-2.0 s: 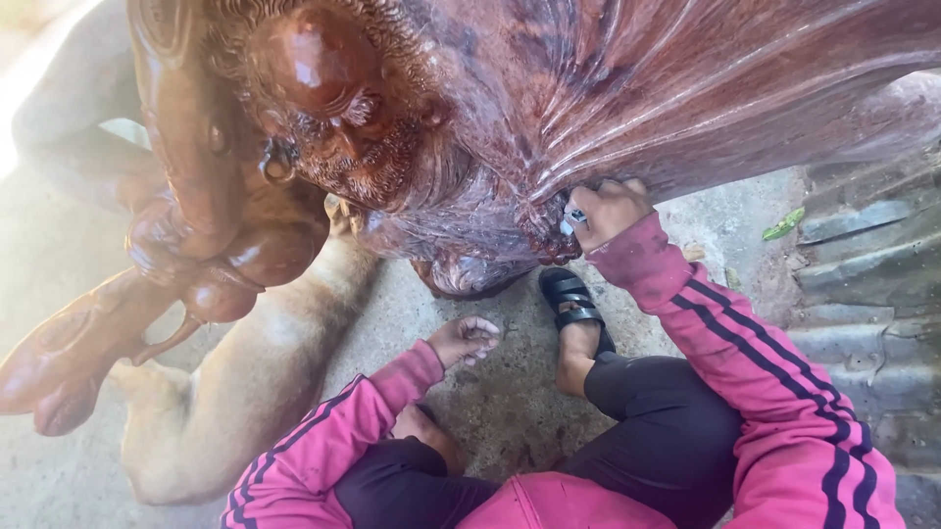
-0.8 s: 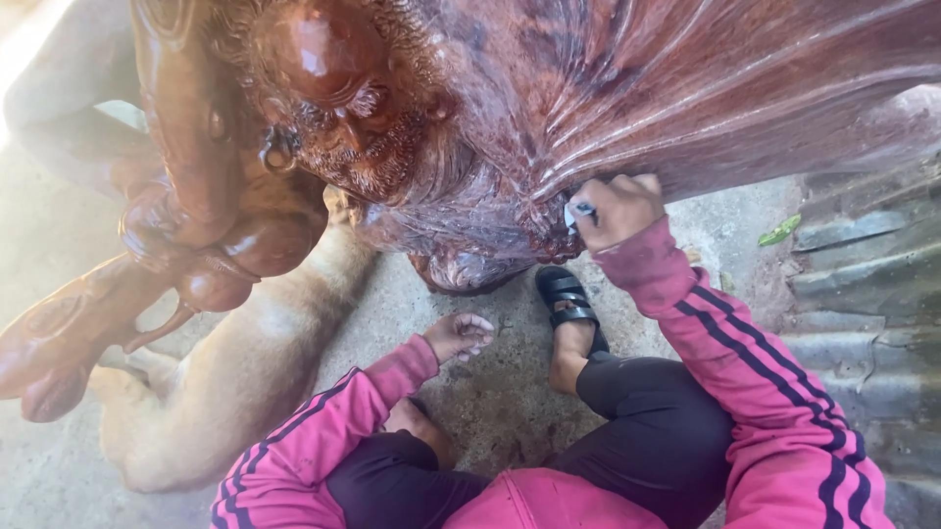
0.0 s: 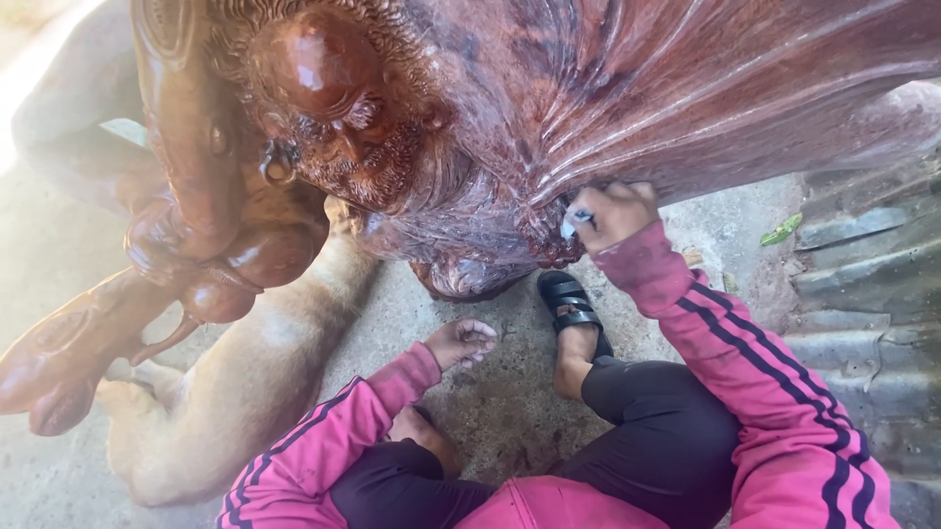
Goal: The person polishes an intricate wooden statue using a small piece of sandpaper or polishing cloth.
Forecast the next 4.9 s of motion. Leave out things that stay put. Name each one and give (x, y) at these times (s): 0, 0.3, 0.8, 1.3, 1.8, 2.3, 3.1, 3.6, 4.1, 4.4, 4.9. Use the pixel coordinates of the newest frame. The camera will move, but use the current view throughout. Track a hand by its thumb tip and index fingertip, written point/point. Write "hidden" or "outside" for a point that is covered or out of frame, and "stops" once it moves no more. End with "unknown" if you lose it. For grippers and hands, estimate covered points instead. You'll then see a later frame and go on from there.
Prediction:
small folded blue-grey sandpaper: (572, 222) (578, 217) (576, 216) (579, 222) (574, 221) (563, 235) (568, 269) (511, 270) (498, 264) (511, 290) (508, 307)
left hand: (496, 346)/(494, 334) (494, 348)/(492, 336) (497, 349)/(496, 336) (495, 348)/(492, 335) (492, 348)/(491, 337) (491, 350)/(490, 337) (500, 348)/(499, 327) (527, 276)/(510, 256) (510, 264)/(502, 246) (523, 288)/(516, 273) (517, 305)/(515, 292)
right hand: (578, 217)/(579, 214) (581, 213)/(585, 206) (576, 215)/(580, 206) (582, 220)/(581, 216) (576, 217)/(581, 209) (568, 228)/(570, 221) (566, 265)/(569, 250) (542, 268)/(541, 240) (546, 241)/(560, 220) (544, 230)/(563, 224) (562, 220)/(574, 216)

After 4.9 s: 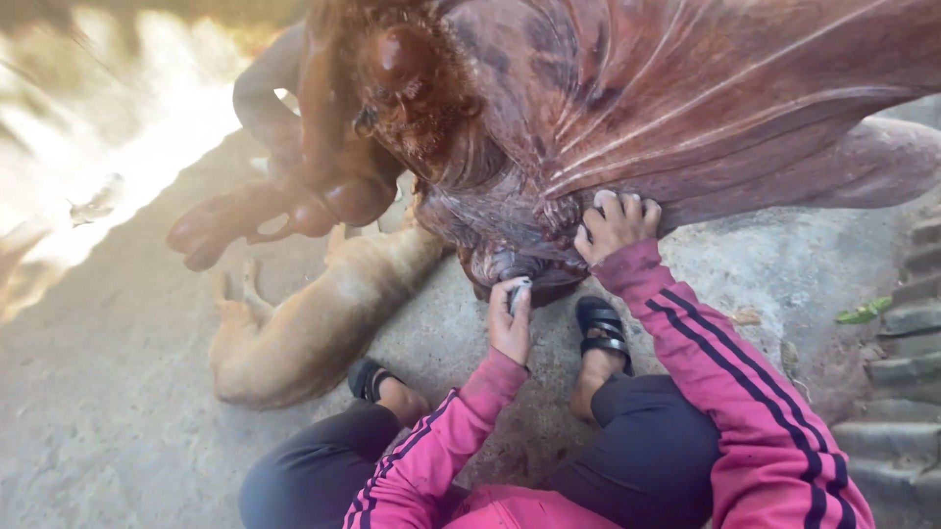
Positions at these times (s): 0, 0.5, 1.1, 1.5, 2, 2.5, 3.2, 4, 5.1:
small folded blue-grey sandpaper: (518, 292) (504, 261) (530, 248) (535, 242) (542, 241) (537, 232) (534, 236) (534, 237) (534, 259)
left hand: (525, 292)/(527, 281) (514, 251)/(516, 245) (540, 239)/(542, 232) (541, 239)/(542, 232) (539, 240)/(545, 233) (539, 232)/(544, 224) (535, 237)/(540, 229) (535, 237)/(540, 231) (535, 261)/(539, 256)
right hand: (580, 226)/(593, 225) (580, 230)/(591, 216) (581, 242)/(589, 232) (589, 243)/(593, 236) (588, 240)/(594, 236) (592, 240)/(599, 235) (589, 239)/(595, 235) (587, 242)/(591, 238) (585, 234)/(592, 234)

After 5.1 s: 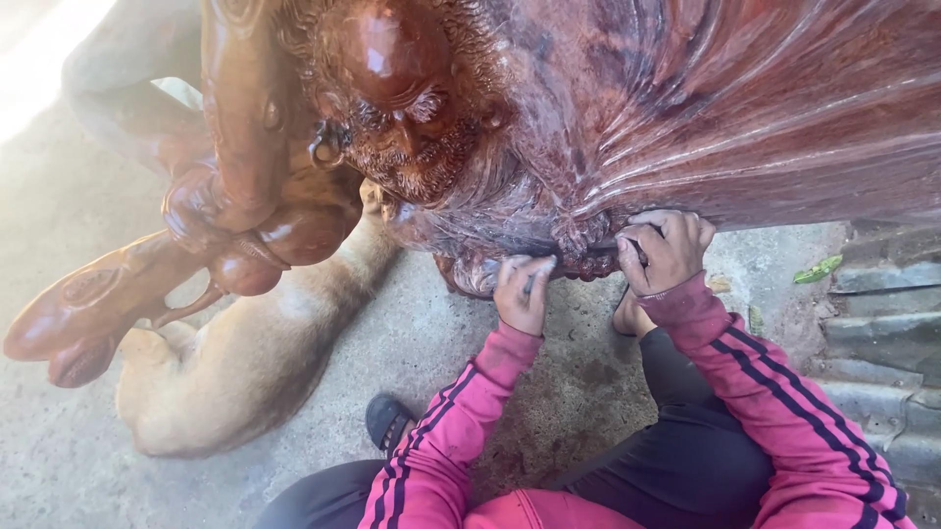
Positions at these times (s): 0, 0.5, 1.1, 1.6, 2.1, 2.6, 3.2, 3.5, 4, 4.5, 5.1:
small folded blue-grey sandpaper: (545, 264) (548, 268) (567, 279) (567, 264) (603, 245) (580, 282) (595, 285) (609, 268) (606, 275) (603, 281) (620, 253)
left hand: (546, 267)/(552, 261) (546, 274)/(550, 268) (562, 284)/(565, 283) (566, 270)/(573, 266) (599, 250)/(604, 246) (574, 288)/(578, 286) (592, 286)/(597, 284) (605, 272)/(609, 263) (617, 296)/(611, 294) (610, 285)/(603, 285) (623, 256)/(618, 252)
right hand: (618, 240)/(622, 237) (619, 235)/(623, 234) (622, 235)/(627, 234) (627, 231)/(632, 231) (628, 227)/(634, 229) (631, 228)/(633, 230) (629, 228)/(634, 231) (631, 231)/(637, 231) (679, 235)/(652, 228) (682, 230)/(655, 233) (670, 235)/(650, 235)

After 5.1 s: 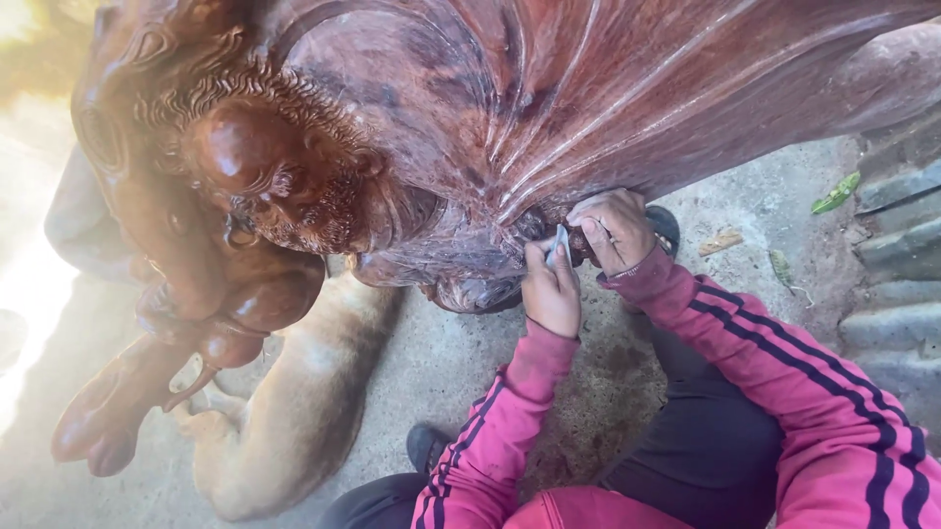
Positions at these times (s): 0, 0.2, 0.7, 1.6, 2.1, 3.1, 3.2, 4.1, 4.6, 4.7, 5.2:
small folded blue-grey sandpaper: (559, 245) (555, 245) (571, 247) (570, 273) (569, 244) (614, 259) (584, 241) (607, 224) (616, 214) (582, 212) (622, 211)
left hand: (560, 248)/(559, 245) (557, 249)/(556, 250) (571, 255)/(568, 257) (571, 347)/(566, 256) (510, 289)/(536, 251) (510, 297)/(532, 251) (510, 296)/(533, 251) (505, 302)/(531, 253) stops
right hand: (585, 220)/(572, 224) (582, 221)/(570, 225) (591, 209)/(572, 220) (586, 286)/(570, 247) (589, 257)/(562, 231) (623, 275)/(613, 249) (601, 251)/(585, 238) (621, 237)/(612, 223) (628, 230)/(621, 218) (593, 224)/(588, 217) (638, 221)/(629, 214)

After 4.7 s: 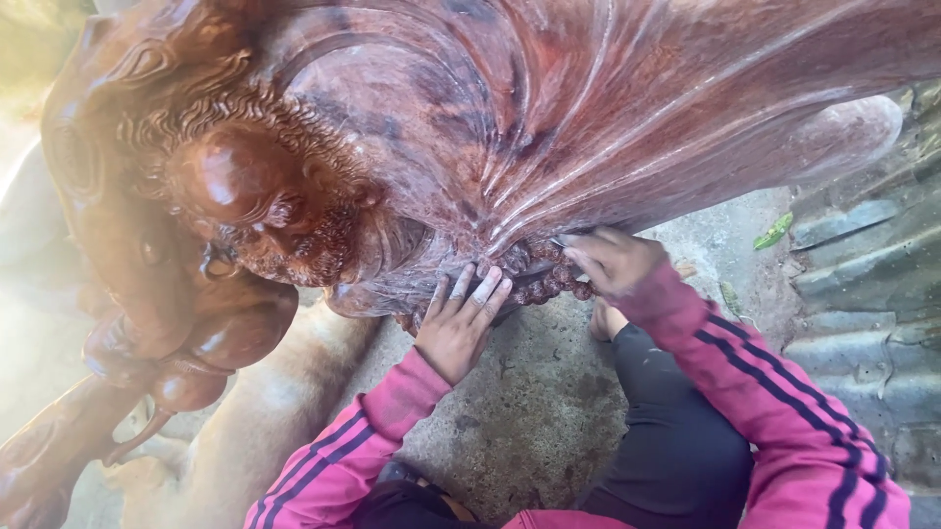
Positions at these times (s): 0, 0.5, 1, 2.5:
small folded blue-grey sandpaper: (562, 241) (600, 240) (613, 236) (588, 261)
right hand: (573, 253)/(568, 246) (616, 249)/(607, 243) (623, 246)/(621, 237) (607, 258)/(592, 256)

